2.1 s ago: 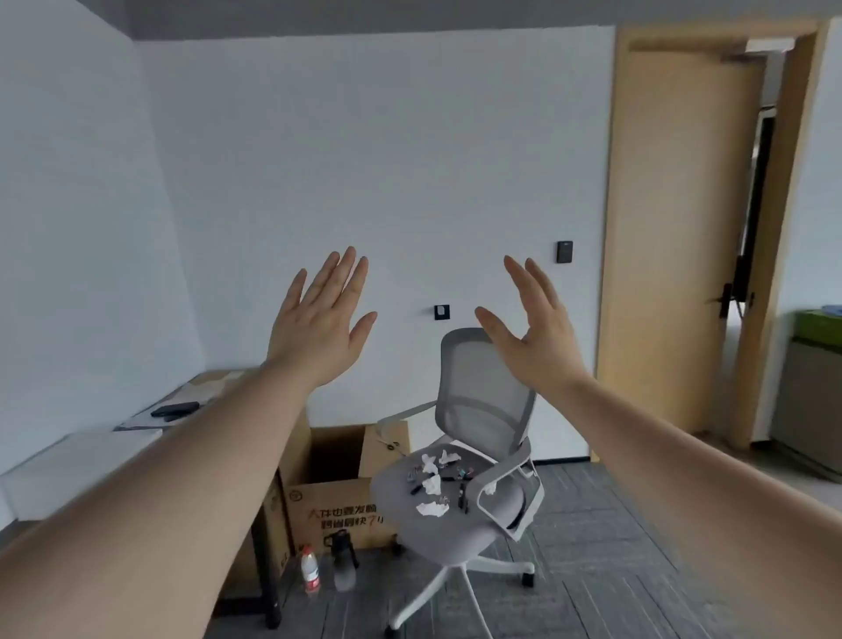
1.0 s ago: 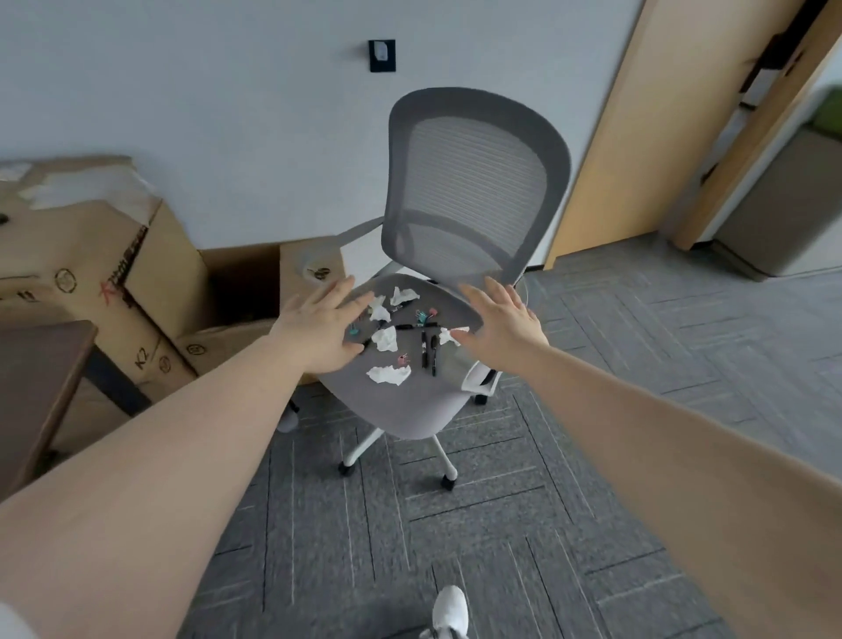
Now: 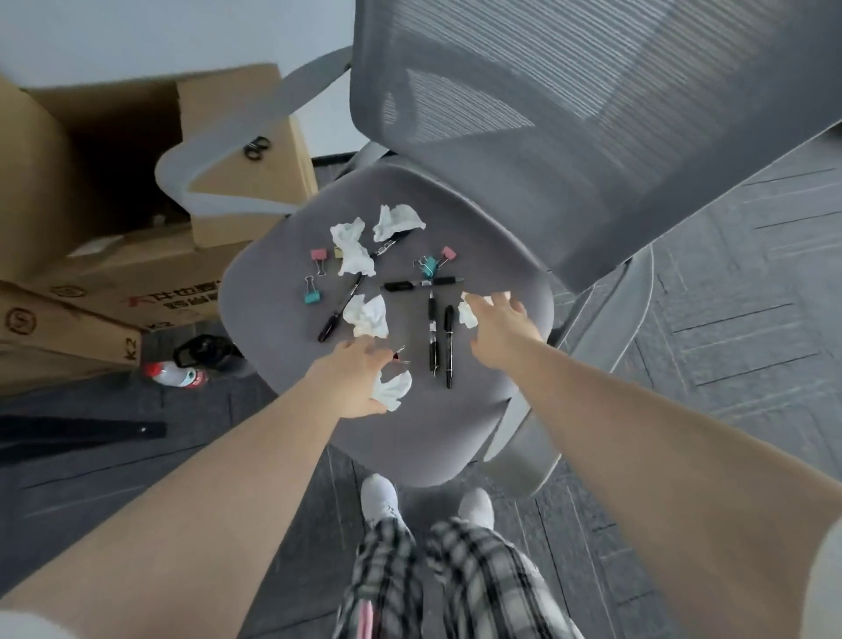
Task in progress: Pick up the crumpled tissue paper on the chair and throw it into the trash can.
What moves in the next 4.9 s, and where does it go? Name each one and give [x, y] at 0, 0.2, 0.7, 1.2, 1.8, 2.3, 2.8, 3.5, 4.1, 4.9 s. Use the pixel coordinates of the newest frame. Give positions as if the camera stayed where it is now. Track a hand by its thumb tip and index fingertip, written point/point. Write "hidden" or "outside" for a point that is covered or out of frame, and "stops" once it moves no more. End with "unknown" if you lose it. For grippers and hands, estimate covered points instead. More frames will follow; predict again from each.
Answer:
crumpled white tissue: [391, 389] [391, 389] [367, 352] hidden hidden hidden hidden hidden hidden hidden
crumpled white tissue: [470, 312] [470, 312] [456, 295] hidden hidden hidden hidden hidden hidden hidden
crumpled white tissue: [366, 315] [366, 315] [366, 315] [377, 320] [344, 305] hidden hidden hidden hidden hidden
crumpled white tissue: [351, 246] [351, 246] [351, 246] [351, 246] [360, 244] [357, 256] [293, 338] outside outside outside
crumpled white tissue: [397, 220] [397, 220] [397, 220] [397, 220] [388, 228] [392, 220] [340, 284] outside outside outside
left hand: [384, 411]/[383, 362] [386, 406]/[380, 370] [349, 363]/[354, 353] [368, 318]/[356, 313] [360, 260]/[353, 254] [349, 259]/[350, 234] [287, 344]/[281, 325] outside outside outside
right hand: [489, 337]/[472, 298] [479, 330]/[465, 293] [468, 299]/[462, 283] [404, 243]/[410, 218] [393, 226]/[399, 221] [396, 221]/[402, 223] [335, 276]/[350, 278] outside outside outside

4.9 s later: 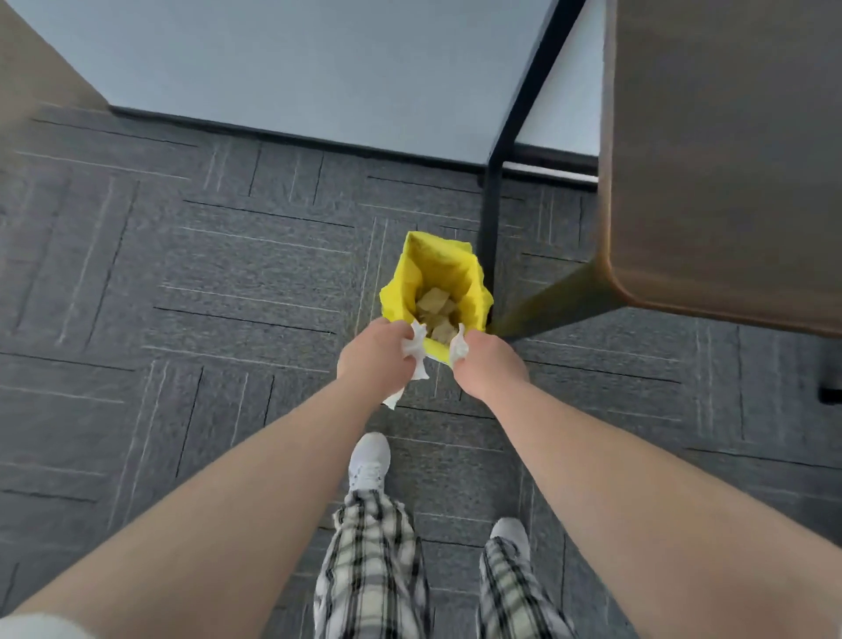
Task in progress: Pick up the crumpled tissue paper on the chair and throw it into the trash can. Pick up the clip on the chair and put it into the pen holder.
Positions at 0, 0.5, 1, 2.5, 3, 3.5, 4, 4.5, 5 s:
crumpled white tissue: [416, 349] [430, 297] [431, 290] hidden hidden hidden hidden hidden hidden
crumpled white tissue: [458, 347] [455, 306] [453, 298] hidden hidden hidden hidden hidden hidden
left hand: [408, 348]/[409, 332] [424, 295]/[426, 287] [432, 302]/[435, 265] [716, 617]/[733, 537] outside outside outside outside outside
right hand: [461, 359]/[463, 346] [454, 314]/[463, 304] [433, 299]/[463, 284] outside/[811, 599] outside outside outside outside outside

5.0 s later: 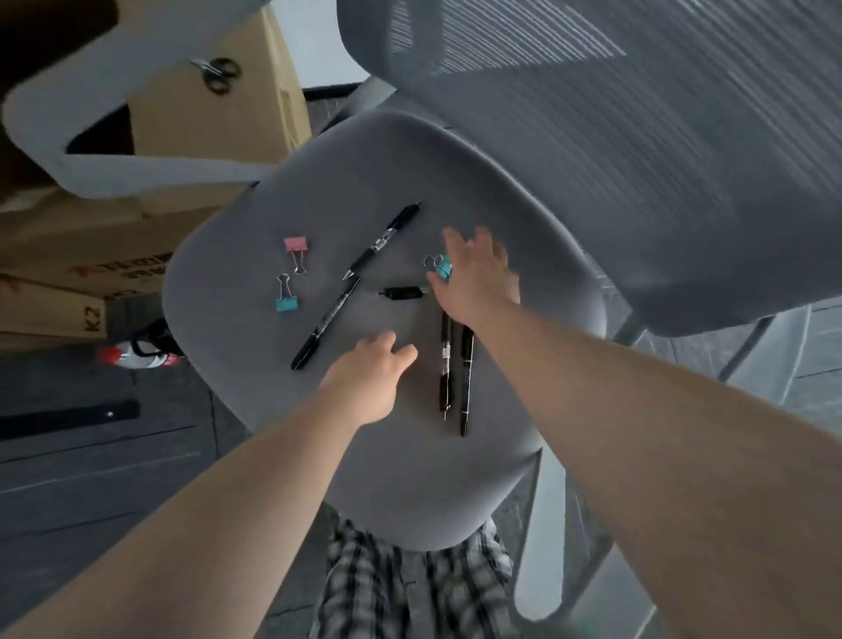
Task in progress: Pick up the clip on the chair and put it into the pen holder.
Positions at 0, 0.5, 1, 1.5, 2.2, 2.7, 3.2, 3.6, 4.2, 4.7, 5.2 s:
teal binder clip: [287, 302] [287, 302] [290, 283] hidden hidden hidden hidden hidden hidden hidden hidden
pink binder clip: [296, 246] [296, 246] [296, 246] [296, 246] [315, 246] [267, 269] outside outside hidden hidden hidden
teal and pink binder clips: [443, 269] [434, 266] [424, 264] [415, 261] [409, 259] [378, 268] [260, 375] outside hidden hidden hidden
left hand: [377, 377]/[396, 360] [332, 298]/[316, 294] [298, 290]/[274, 277] [266, 290]/[263, 280] [306, 245]/[293, 237] [267, 271]/[266, 286] [73, 474]/[97, 459] outside unknown
right hand: [434, 271]/[448, 231] [442, 272]/[444, 256] [429, 264]/[437, 247] [428, 270]/[434, 258] [431, 268]/[426, 253] [392, 272]/[387, 265] [279, 367]/[282, 368] outside unknown

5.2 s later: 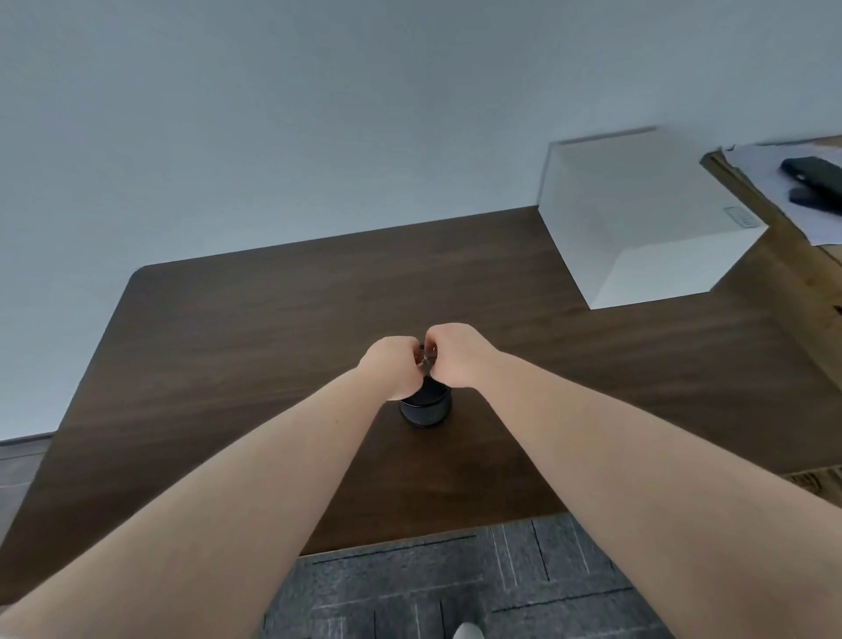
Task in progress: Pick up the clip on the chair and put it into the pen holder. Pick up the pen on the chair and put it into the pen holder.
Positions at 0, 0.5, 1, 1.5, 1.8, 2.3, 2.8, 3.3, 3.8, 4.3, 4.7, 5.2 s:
pink binder clip: [420, 353] [416, 394] [410, 386] [404, 378] stops
teal and pink binder clips: [429, 356] [419, 366] [419, 369] stops
left hand: [412, 362]/[410, 367] [416, 372]/[406, 362] [414, 378]/[410, 351] [434, 357]/[438, 322] [545, 409]/[563, 356] outside outside outside outside outside outside outside
right hand: [438, 362]/[430, 355] [422, 366]/[422, 359] [427, 369]/[419, 349] [470, 354]/[469, 330] [584, 440]/[597, 391] outside outside outside outside outside outside outside

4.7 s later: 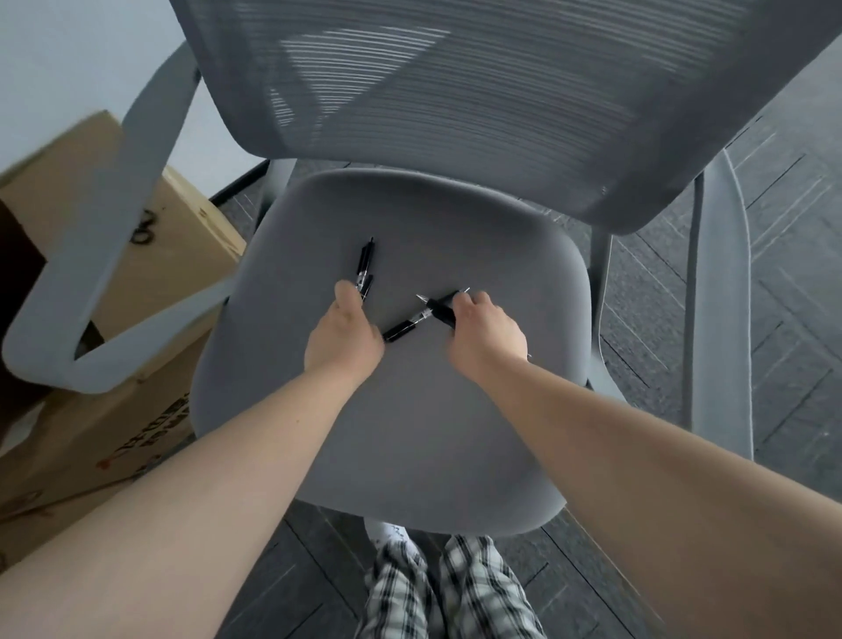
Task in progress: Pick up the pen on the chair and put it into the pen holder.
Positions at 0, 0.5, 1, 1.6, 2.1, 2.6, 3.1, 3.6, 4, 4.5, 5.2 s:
black marker pen: [364, 290] [362, 265] [377, 288] [315, 311] [155, 422] hidden hidden hidden hidden hidden hidden
black click pen: [364, 267] [371, 265] [384, 283] [327, 300] [164, 398] outside hidden hidden hidden hidden hidden
pair of black pens: [443, 312] [418, 313] [430, 327] [411, 315] [283, 370] outside hidden hidden hidden hidden hidden
black click pen: [418, 318] [403, 328] [419, 330] [394, 320] [253, 396] outside hidden hidden hidden hidden hidden
left hand: [358, 322]/[355, 307] [364, 298]/[349, 277] [366, 310]/[360, 304] [315, 320]/[306, 333] [152, 435]/[168, 435] unknown
right hand: [470, 333]/[462, 316] [447, 320]/[430, 306] [465, 337]/[454, 323] [446, 323]/[440, 326] [324, 381]/[321, 387] outside unknown

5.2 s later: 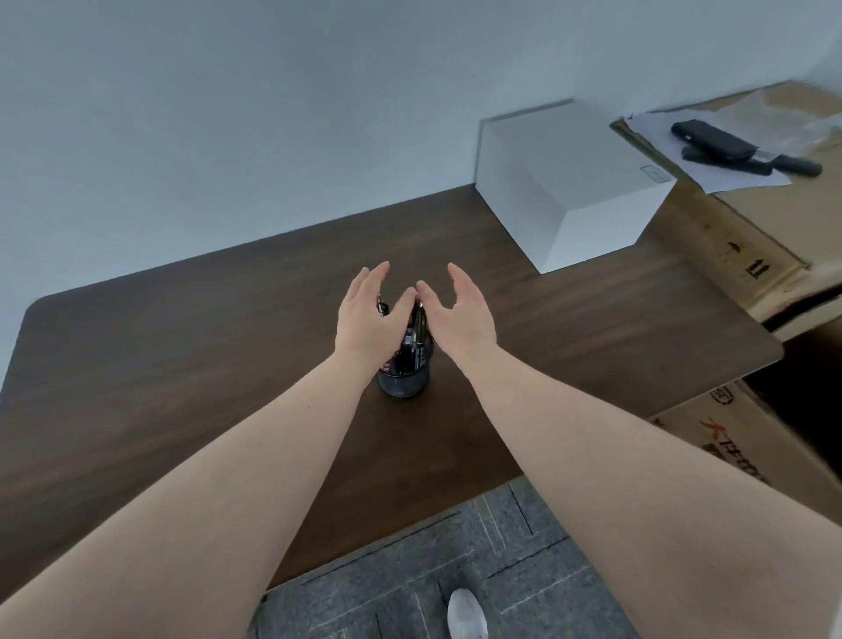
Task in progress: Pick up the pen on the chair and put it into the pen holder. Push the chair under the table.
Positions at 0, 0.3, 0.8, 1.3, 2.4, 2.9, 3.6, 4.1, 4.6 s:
left hand: [411, 287]/[385, 258] [518, 310]/[487, 264] outside outside outside outside outside outside outside
right hand: [423, 278]/[451, 258] [521, 323]/[563, 297] outside outside unknown

